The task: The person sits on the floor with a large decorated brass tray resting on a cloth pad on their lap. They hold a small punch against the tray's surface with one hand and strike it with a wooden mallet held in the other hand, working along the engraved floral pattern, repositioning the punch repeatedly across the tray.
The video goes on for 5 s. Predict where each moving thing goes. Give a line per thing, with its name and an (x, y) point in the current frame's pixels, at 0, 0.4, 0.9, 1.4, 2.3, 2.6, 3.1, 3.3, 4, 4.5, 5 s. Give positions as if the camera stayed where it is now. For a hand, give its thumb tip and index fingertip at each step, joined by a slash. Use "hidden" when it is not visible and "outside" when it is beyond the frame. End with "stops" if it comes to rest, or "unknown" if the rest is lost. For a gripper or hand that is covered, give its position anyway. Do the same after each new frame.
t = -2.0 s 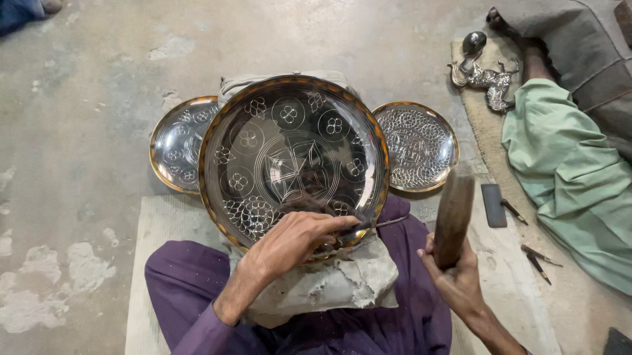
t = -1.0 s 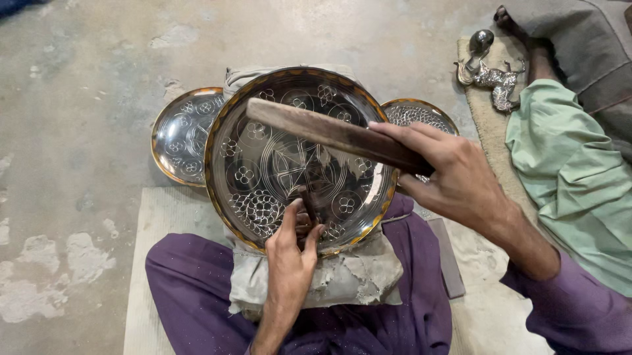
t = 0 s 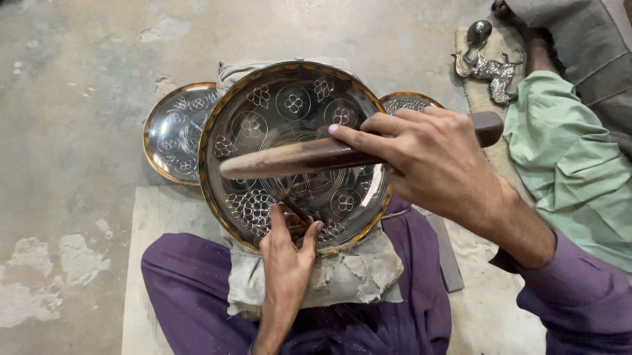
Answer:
long wooden mallet stick: (361, 148) (349, 143) (394, 154) (395, 154) (425, 229) (488, 270) (443, 214) (440, 212) (426, 201) (424, 184) (420, 231)
small dark metal punch: (298, 212) (300, 212) (312, 204) (329, 199) (339, 203) (335, 195) (352, 205) (353, 209) (342, 195) (342, 199) (354, 216)
left hand: (317, 222)/(297, 214) (319, 222)/(300, 211) (324, 222)/(305, 191) (329, 227)/(325, 187) (323, 222)/(345, 188) (327, 217)/(332, 184) (336, 226)/(358, 194) (332, 228)/(361, 199) (333, 221)/(340, 184) (334, 222)/(342, 189) (331, 234)/(359, 204)
right hand: (370, 156)/(334, 130) (384, 160)/(340, 126) (407, 179)/(385, 134) (434, 191)/(419, 141) (447, 257)/(447, 221) (420, 280)/(438, 269) (430, 258)/(446, 228) (439, 243)/(456, 208) (438, 235)/(447, 188) (437, 226)/(439, 173) (445, 257)/(438, 217)

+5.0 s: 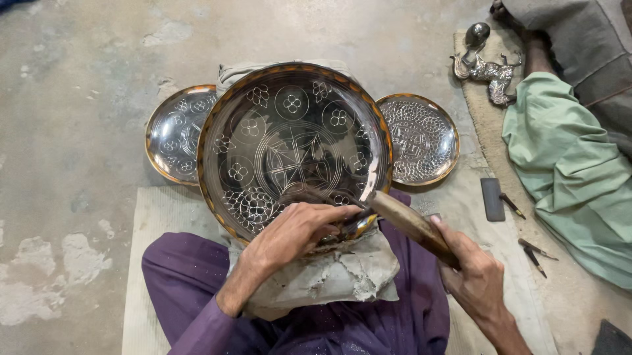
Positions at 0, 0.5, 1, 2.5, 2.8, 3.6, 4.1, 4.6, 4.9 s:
long wooden mallet stick: (420, 232) (438, 228) (478, 241) (416, 230) (420, 226) (454, 231) (446, 187) (430, 167) (392, 181)
small dark metal punch: (354, 216) (346, 208) (328, 184) (359, 217) (349, 205) (359, 219) (348, 206) (342, 200) (337, 203)
left hand: (330, 234)/(358, 204) (333, 228)/(353, 198) (328, 212)/(328, 176) (335, 228)/(359, 203) (332, 223)/(350, 193) (329, 220)/(357, 207) (327, 219)/(344, 194) (324, 219)/(337, 188) (325, 220)/(334, 190)
right hand: (445, 258)/(438, 218) (451, 245)/(441, 208) (426, 274)/(440, 242) (431, 263)/(434, 234) (433, 261)/(441, 235) (425, 243)/(440, 228) (422, 228)/(431, 209) (415, 217)/(422, 192) (418, 225)/(414, 192)

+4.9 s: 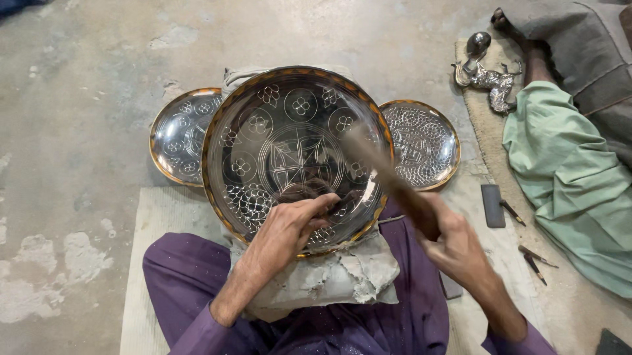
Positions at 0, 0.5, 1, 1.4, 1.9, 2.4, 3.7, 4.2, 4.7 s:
long wooden mallet stick: (393, 185) (388, 186) (378, 202) (409, 192) (387, 206) (393, 207) (378, 169) (352, 153) (314, 138)
small dark metal punch: (338, 206) (339, 207) (337, 211) (334, 205) (336, 213) (330, 207) (312, 197) (309, 193) (302, 193)
left hand: (326, 224)/(334, 193) (325, 225)/(335, 194) (322, 226)/(338, 199) (324, 226)/(335, 197) (323, 230)/(338, 200) (317, 226)/(325, 197) (320, 216)/(310, 190) (313, 211)/(305, 185) (313, 210)/(302, 186)
right hand: (418, 229)/(414, 197) (414, 231)/(409, 197) (417, 243)/(412, 217) (411, 241)/(418, 217) (429, 240)/(422, 210) (436, 248)/(426, 212) (395, 176)/(353, 147) (396, 179)/(374, 131) (379, 167)/(346, 115)

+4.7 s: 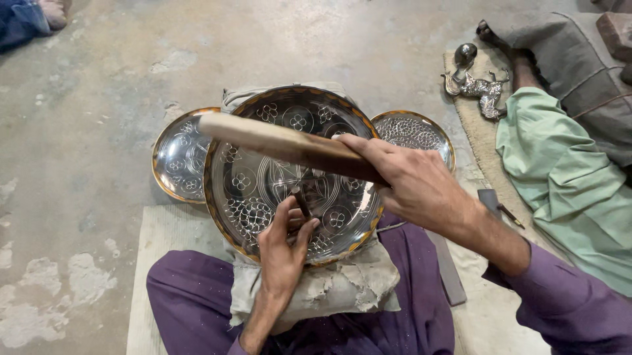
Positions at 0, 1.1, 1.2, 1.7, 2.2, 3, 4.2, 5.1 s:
long wooden mallet stick: (311, 151) (374, 195) (398, 186) (442, 205) (424, 230) (429, 243) (372, 188) (402, 194)
small dark metal punch: (302, 205) (329, 211) (337, 209) (344, 214) (348, 211) (360, 231) (327, 208) (286, 220)
left hand: (314, 222)/(301, 198) (325, 227)/(332, 196) (325, 229)/(337, 197) (330, 231)/(344, 202) (332, 232)/(351, 202) (337, 229)/(360, 221) (320, 226)/(326, 197) (289, 237)/(286, 208)
right hand: (376, 177)/(341, 128) (428, 214)/(410, 186) (425, 220)/(427, 190) (426, 234)/(431, 217) (425, 266)/(434, 238) (418, 265)/(432, 251) (417, 227)/(404, 184) (422, 241)/(426, 208)

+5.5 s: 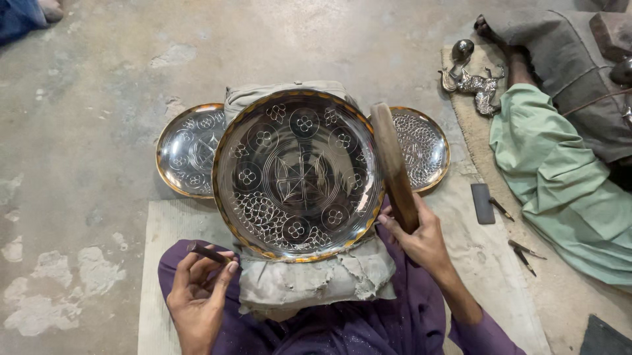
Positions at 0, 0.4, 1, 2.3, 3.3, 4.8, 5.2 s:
long wooden mallet stick: (395, 170) (389, 144) (428, 181) (320, 166) (373, 198) (362, 165) (339, 161)
small dark metal punch: (210, 254) (245, 220) (292, 196) (293, 191) (332, 203) (319, 188) (304, 187)
left hand: (230, 267)/(208, 247) (263, 235)/(245, 213) (302, 207)/(291, 182) (305, 207)/(290, 182) (320, 217)/(339, 190) (312, 208)/(314, 179) (306, 208)/(297, 181)
right hand: (384, 218)/(391, 198) (376, 197)/(389, 179) (357, 248)/(370, 230) (384, 180)/(346, 146) (407, 242)/(407, 211) (411, 193)/(394, 154) (403, 187)/(364, 147)

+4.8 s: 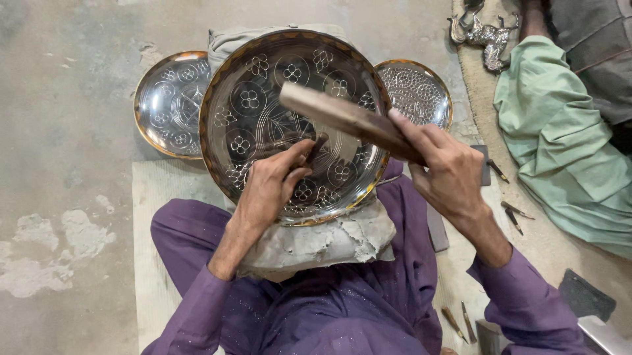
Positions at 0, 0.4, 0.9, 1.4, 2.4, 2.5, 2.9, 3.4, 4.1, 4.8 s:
long wooden mallet stick: (360, 124) (336, 120) (329, 125) (359, 151) (390, 149) (395, 143) (423, 142) (408, 134) (364, 143) (315, 99)
small dark metal punch: (315, 149) (299, 148) (301, 152) (320, 162) (327, 161) (327, 162) (331, 162) (329, 163) (321, 155) (290, 155)
left hand: (307, 170)/(310, 139) (301, 170)/(292, 141) (303, 173)/(295, 142) (311, 176)/(323, 145) (313, 176)/(330, 146) (313, 177)/(331, 149) (313, 176)/(332, 147) (312, 177)/(329, 149) (309, 175)/(316, 143) (296, 173)/(282, 146)
right hand: (411, 154)/(396, 113) (403, 149)/(365, 104) (394, 154)/(358, 104) (407, 187)/(396, 149) (410, 201)/(416, 162) (409, 196)/(419, 161) (398, 193)/(420, 153) (404, 187)/(428, 149) (414, 177)/(399, 138) (383, 150)/(350, 89)

